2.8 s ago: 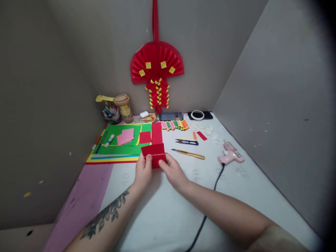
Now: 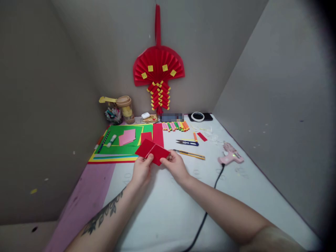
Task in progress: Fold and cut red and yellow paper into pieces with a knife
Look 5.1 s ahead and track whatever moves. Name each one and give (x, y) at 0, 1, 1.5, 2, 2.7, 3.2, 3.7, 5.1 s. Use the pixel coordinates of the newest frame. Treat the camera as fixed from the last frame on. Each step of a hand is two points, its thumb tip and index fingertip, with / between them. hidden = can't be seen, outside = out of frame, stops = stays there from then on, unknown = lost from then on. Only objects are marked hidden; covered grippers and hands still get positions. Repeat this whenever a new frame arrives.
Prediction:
folded red paper: (153, 151) (154, 154) (152, 153) (160, 156) (163, 167) (158, 165) (160, 174) (158, 179)
left hand: (154, 154)/(153, 151) (155, 156)/(156, 155) (154, 154)/(153, 153) (156, 160)/(149, 147) (161, 166)/(164, 165) (155, 157)/(156, 158) (162, 164)/(159, 168) (162, 165)/(160, 169)
right hand: (160, 160)/(162, 156) (160, 162)/(162, 160) (165, 159)/(164, 155) (173, 155)/(171, 158) (165, 160)/(162, 164) (163, 156)/(173, 162) (168, 160)/(167, 162) (172, 168)/(166, 160)

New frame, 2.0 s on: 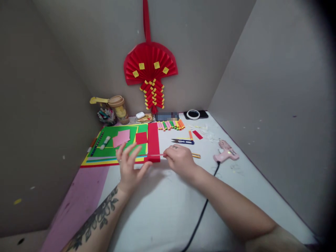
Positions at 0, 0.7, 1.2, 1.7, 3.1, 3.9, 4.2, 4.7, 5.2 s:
folded red paper: (154, 157) (156, 169) (152, 166) (154, 176) (152, 181) (152, 195) (165, 153) (155, 161) (146, 156)
left hand: (149, 162)/(142, 149) (155, 167)/(158, 166) (148, 159)/(150, 159) (155, 165)/(153, 169) (156, 167)/(154, 170) (156, 180)/(154, 182) (156, 165)/(149, 149) (151, 164)/(144, 151) (146, 158)/(139, 149)
right hand: (167, 155)/(165, 159) (158, 162)/(155, 166) (157, 157)/(167, 163) (162, 161)/(162, 163) (166, 169)/(161, 161) (162, 177)/(156, 172) (174, 156)/(174, 154) (163, 165)/(167, 167) (180, 155)/(179, 149)

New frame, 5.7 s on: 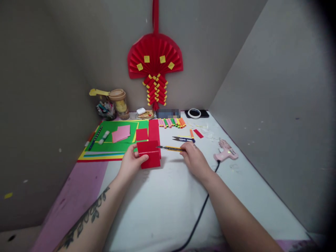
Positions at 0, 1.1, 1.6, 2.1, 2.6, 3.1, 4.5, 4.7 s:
folded red paper: (150, 154) (143, 166) (144, 169) (145, 172) (143, 167) stops
yellow utility knife: (175, 149) (176, 171) (174, 175) (170, 173) (162, 168) (160, 173) (162, 178) (160, 180)
left hand: (149, 155)/(142, 146) (143, 165)/(134, 160) (141, 170)/(148, 163) (148, 181)/(148, 170) (152, 174)/(150, 171) (153, 172)/(150, 171) (152, 163)/(149, 164) (152, 163)/(149, 163)
right hand: (183, 151)/(181, 150) (163, 172)/(158, 173) (164, 173)/(160, 170) (166, 173)/(164, 173) (165, 173)/(165, 170) (166, 177)/(166, 175) stops

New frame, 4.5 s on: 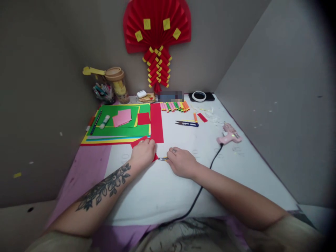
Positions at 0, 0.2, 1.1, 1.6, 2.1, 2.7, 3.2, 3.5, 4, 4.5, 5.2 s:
folded red paper: (145, 148) (146, 149) (148, 156) (148, 157) (148, 157) (148, 157) (148, 157) (148, 157) (148, 157) (147, 158) (143, 155)
yellow utility knife: (166, 158) (165, 159) (164, 159) (161, 160) (159, 162) (161, 165) (158, 164) (158, 164) (156, 166) (149, 168) (179, 132)
left hand: (154, 146)/(152, 147) (154, 146)/(152, 146) (154, 147)/(152, 145) (154, 147)/(152, 145) (155, 147)/(152, 145) (155, 146)/(153, 146) (153, 146)/(153, 145) (153, 146)/(153, 144) (153, 146)/(153, 144) (153, 146)/(153, 144) (141, 136)/(144, 138)
right hand: (168, 160)/(169, 159) (167, 160)/(167, 159) (164, 164)/(165, 162) (162, 166)/(162, 163) (160, 167)/(160, 164) (161, 170)/(161, 168) (157, 169)/(158, 167) (157, 169)/(158, 168) (155, 171)/(156, 169) (149, 175)/(149, 173) (176, 136)/(177, 133)

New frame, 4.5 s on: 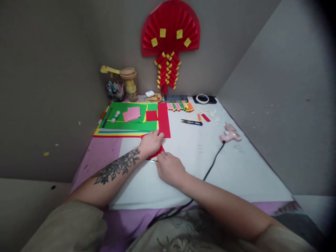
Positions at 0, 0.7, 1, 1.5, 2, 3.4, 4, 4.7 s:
folded red paper: (155, 150) (154, 146) (155, 146) (157, 136) (180, 126) (180, 129) (180, 129) (184, 133)
yellow utility knife: (156, 161) (185, 128) (198, 126) stops
left hand: (161, 140)/(161, 139) (152, 128)/(155, 130) (151, 149)/(147, 145) (150, 141)/(144, 135) (172, 129)/(172, 132) (172, 133)/(172, 138) (172, 134)/(171, 139) (178, 137)/(175, 139)
right hand: (158, 164)/(158, 164) (183, 131)/(184, 129) (167, 142)/(165, 138) (164, 140)/(167, 143) (189, 129)/(186, 129) (187, 131)/(188, 136) (187, 132)/(184, 132) (189, 133)/(186, 134)

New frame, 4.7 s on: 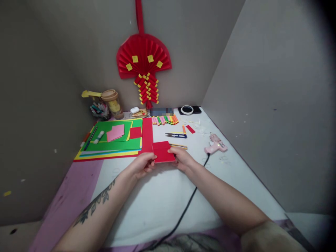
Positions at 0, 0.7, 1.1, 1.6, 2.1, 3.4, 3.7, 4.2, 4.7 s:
folded red paper: (163, 152) (163, 148) (163, 148) (162, 150) (158, 158) (154, 147) (159, 151) (157, 148) (147, 143)
left hand: (156, 157)/(154, 159) (161, 158)/(162, 153) (158, 154)/(159, 152) (152, 156)/(156, 153) (152, 160)/(154, 162) (154, 152)/(154, 151) (158, 155)/(159, 154) (156, 153)/(157, 152) (146, 147)/(146, 145)
right hand: (169, 151)/(167, 152) (167, 149)/(167, 150) (166, 150)/(165, 149) (168, 150)/(170, 141) (166, 156)/(159, 152) (163, 152)/(163, 156) (163, 152)/(164, 157) (160, 151)/(161, 154) (184, 143)/(182, 144)

